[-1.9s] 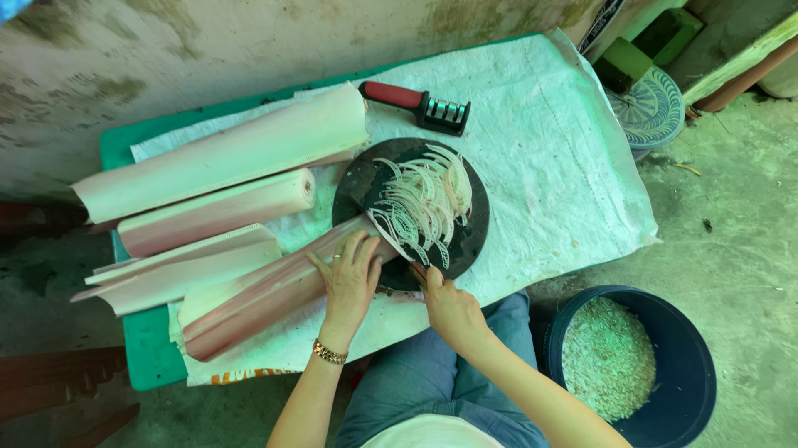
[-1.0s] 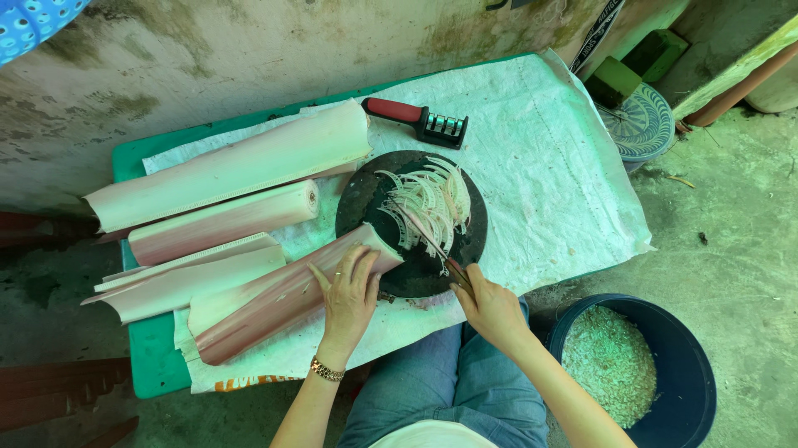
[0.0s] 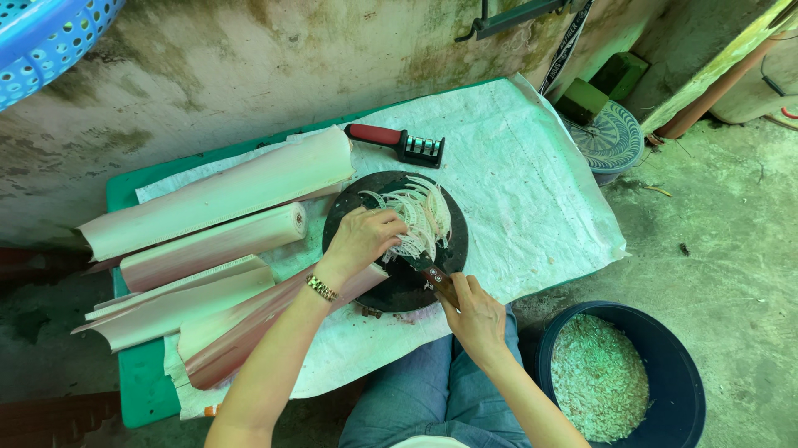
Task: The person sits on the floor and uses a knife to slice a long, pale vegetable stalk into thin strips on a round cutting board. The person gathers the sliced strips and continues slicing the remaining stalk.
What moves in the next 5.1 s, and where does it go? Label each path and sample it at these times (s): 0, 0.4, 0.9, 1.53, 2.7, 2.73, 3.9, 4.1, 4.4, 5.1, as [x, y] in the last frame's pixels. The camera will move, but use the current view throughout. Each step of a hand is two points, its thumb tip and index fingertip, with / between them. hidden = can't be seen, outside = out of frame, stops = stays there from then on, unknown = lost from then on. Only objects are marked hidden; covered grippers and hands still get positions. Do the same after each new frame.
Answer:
wooden-handled knife: [421, 264] [423, 264] [425, 264] [418, 275] [444, 264] [444, 263] [401, 299] [390, 284] [399, 297] [398, 301]
left hand: [401, 243]/[401, 235] [397, 249]/[396, 238] [395, 249]/[396, 240] [402, 231]/[405, 227] [360, 281]/[347, 255] [360, 281]/[347, 255] [356, 282]/[355, 264] stops
right hand: [438, 295]/[451, 282] [438, 298]/[452, 283] [441, 299]/[452, 281] [437, 311]/[448, 295] [474, 298]/[475, 288] [473, 298]/[475, 288] [432, 353]/[443, 329] [414, 326]/[426, 321] [425, 339]/[439, 331] [430, 349]/[445, 342]

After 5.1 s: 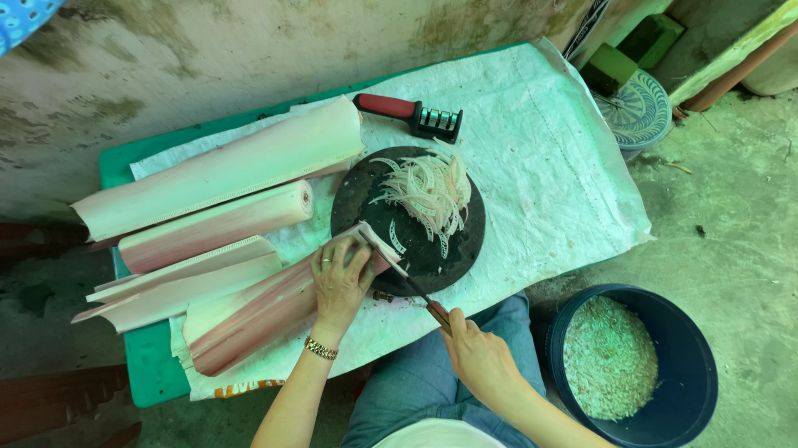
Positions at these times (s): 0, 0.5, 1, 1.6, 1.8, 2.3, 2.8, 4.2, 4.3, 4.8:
wooden-handled knife: [413, 285] [395, 259] [430, 262] [440, 258] [441, 259] [439, 271] [425, 259] [416, 255] stops
reddish-pink banana stalk section: [287, 300] [287, 304] [287, 300] [299, 292] [314, 286] [316, 287] [311, 287] [303, 300] [292, 303] [313, 298]
left hand: [371, 267]/[368, 250] [369, 262]/[367, 247] [373, 273]/[368, 248] [364, 288]/[378, 248] [382, 285]/[394, 240] [394, 260]/[402, 243] [386, 264]/[400, 245] [363, 310]/[379, 264] [355, 310]/[376, 265] [365, 317]/[388, 271]
right hand: [444, 334]/[460, 327] [416, 297]/[430, 287] [448, 304]/[461, 299] [458, 302]/[473, 298] [458, 302]/[472, 298] [458, 313]/[474, 310] [439, 299]/[453, 293] stops

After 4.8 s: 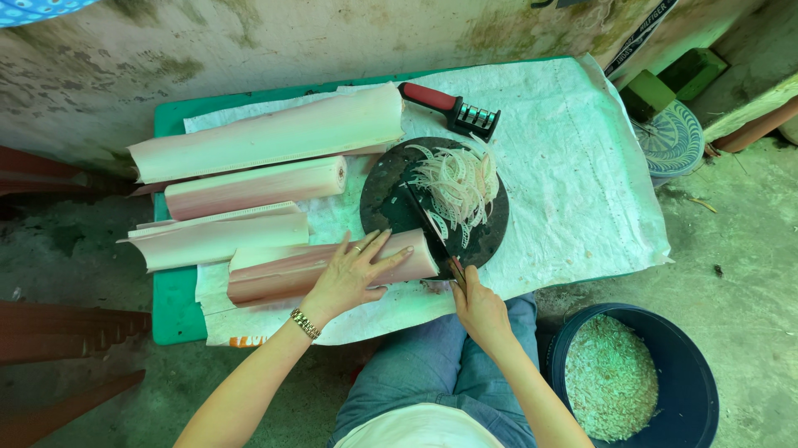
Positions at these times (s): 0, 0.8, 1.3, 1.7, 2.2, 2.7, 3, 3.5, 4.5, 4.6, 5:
wooden-handled knife: [440, 240] [465, 243] [446, 254] [445, 251] [446, 269] [452, 228] [457, 219] [457, 226] [531, 259] [538, 270] [563, 277]
reddish-pink banana stalk section: [333, 269] [330, 249] [326, 255] [326, 256] [326, 257] [327, 255] [333, 253] [335, 252] [336, 259] stops
red and black knife sharpener: [451, 109] [451, 109] [451, 109] [451, 109] [451, 109] [451, 109] [451, 109] [451, 109] [452, 115] [450, 114] [497, 84]
left hand: [381, 293]/[409, 250] [378, 259]/[401, 217] [400, 243]/[411, 227] [410, 243]/[419, 225] [408, 245]/[418, 230] [408, 244]/[417, 224] [419, 245]/[416, 224] [440, 213]/[439, 209] [428, 113]/[447, 92] [433, 105]/[453, 87] [492, 107]/[477, 78]
right hand: [453, 285]/[466, 280] [478, 288]/[488, 290] [465, 296]/[476, 293] [460, 297]/[473, 291] [467, 328]/[483, 323] [469, 273]/[477, 272] [468, 262]/[484, 247] [474, 273]/[489, 250] [523, 302]/[516, 290] [529, 312]/[523, 299] [548, 324]/[552, 314]

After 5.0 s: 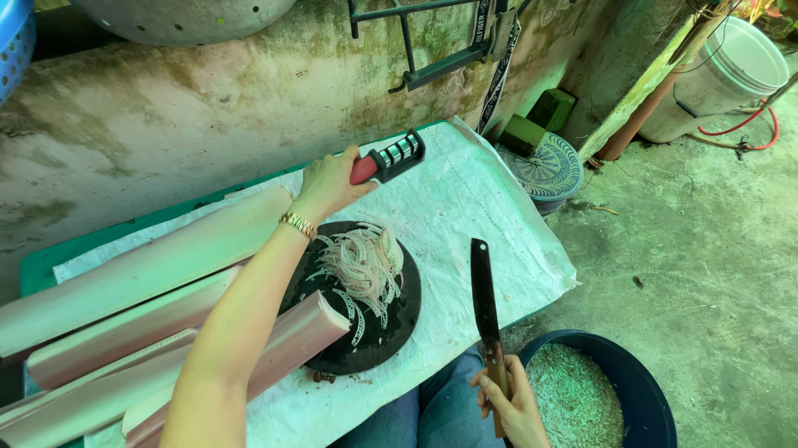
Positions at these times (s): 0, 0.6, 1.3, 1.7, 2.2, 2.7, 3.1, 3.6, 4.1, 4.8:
wooden-handled knife: [486, 324] [494, 303] [489, 328] [526, 352] [465, 322] [453, 333] [478, 338] [445, 312] [478, 352] [438, 344]
red and black knife sharpener: [373, 165] [435, 308] [428, 315] [399, 304] [407, 321] [395, 319] [388, 314] [404, 337] [327, 234] [350, 194]
left hand: [375, 186]/[354, 163] [425, 335]/[429, 284] [418, 341]/[419, 290] [392, 327]/[389, 277] [393, 348]/[398, 296] [384, 341]/[382, 291] [381, 341]/[377, 291] [390, 364]/[391, 314] [326, 258]/[312, 216] [352, 205]/[348, 173]
right hand: [485, 377]/[487, 364] [508, 372]/[512, 326] [507, 394]/[505, 350] [559, 436]/[555, 382] [481, 385]/[483, 341] [479, 409]/[472, 361] [502, 408]/[500, 362] [465, 384]/[462, 337] [505, 424]/[503, 381] [454, 405]/[457, 356]

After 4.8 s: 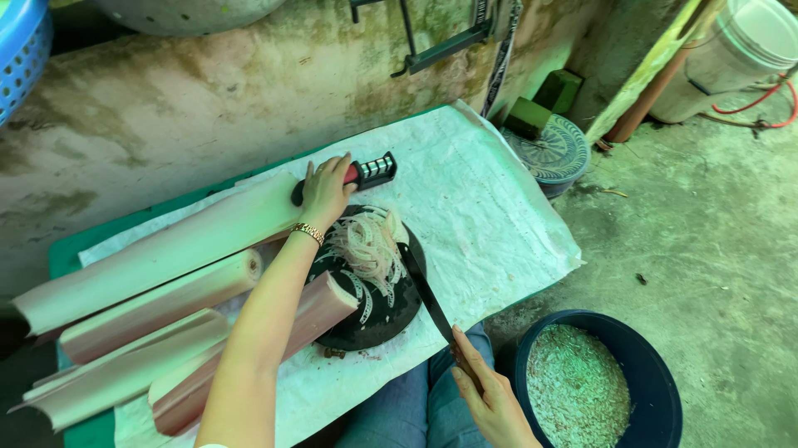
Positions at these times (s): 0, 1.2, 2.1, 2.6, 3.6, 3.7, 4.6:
wooden-handled knife: [439, 317] [403, 342] [392, 331] [384, 329] [361, 312] [363, 307] [368, 324]
reddish-pink banana stalk section: [253, 355] [236, 350] [242, 353] [235, 357] stops
left hand: [354, 185]/[350, 153] [316, 317]/[307, 302] [325, 314]/[323, 299] [319, 321]/[324, 305] [325, 317]/[328, 299] stops
right hand: [454, 375]/[457, 329] [444, 404]/[431, 354] [417, 378]/[410, 338] [415, 365]/[406, 331] [391, 349]/[373, 314] [390, 349]/[374, 315] [408, 373]/[386, 334]

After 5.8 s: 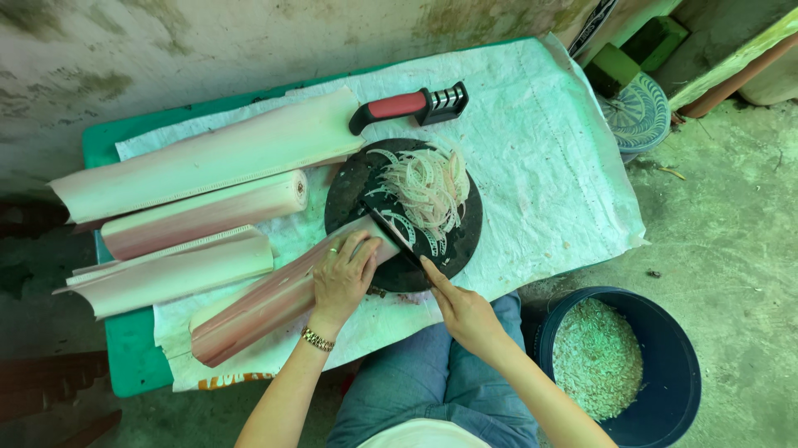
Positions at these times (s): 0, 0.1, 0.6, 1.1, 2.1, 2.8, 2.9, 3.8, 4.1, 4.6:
wooden-handled knife: [409, 253] [409, 249] [414, 255] [418, 275] [408, 249] [405, 246] [417, 244] [410, 269] [410, 274] [411, 267]
right hand: [433, 294]/[425, 256] [434, 294]/[422, 255] [440, 296]/[432, 256] [454, 330]/[435, 287] [430, 287]/[419, 250] [422, 286]/[413, 250] [434, 284]/[427, 246] [440, 314]/[427, 274] [449, 327]/[426, 283] [442, 313]/[430, 274]

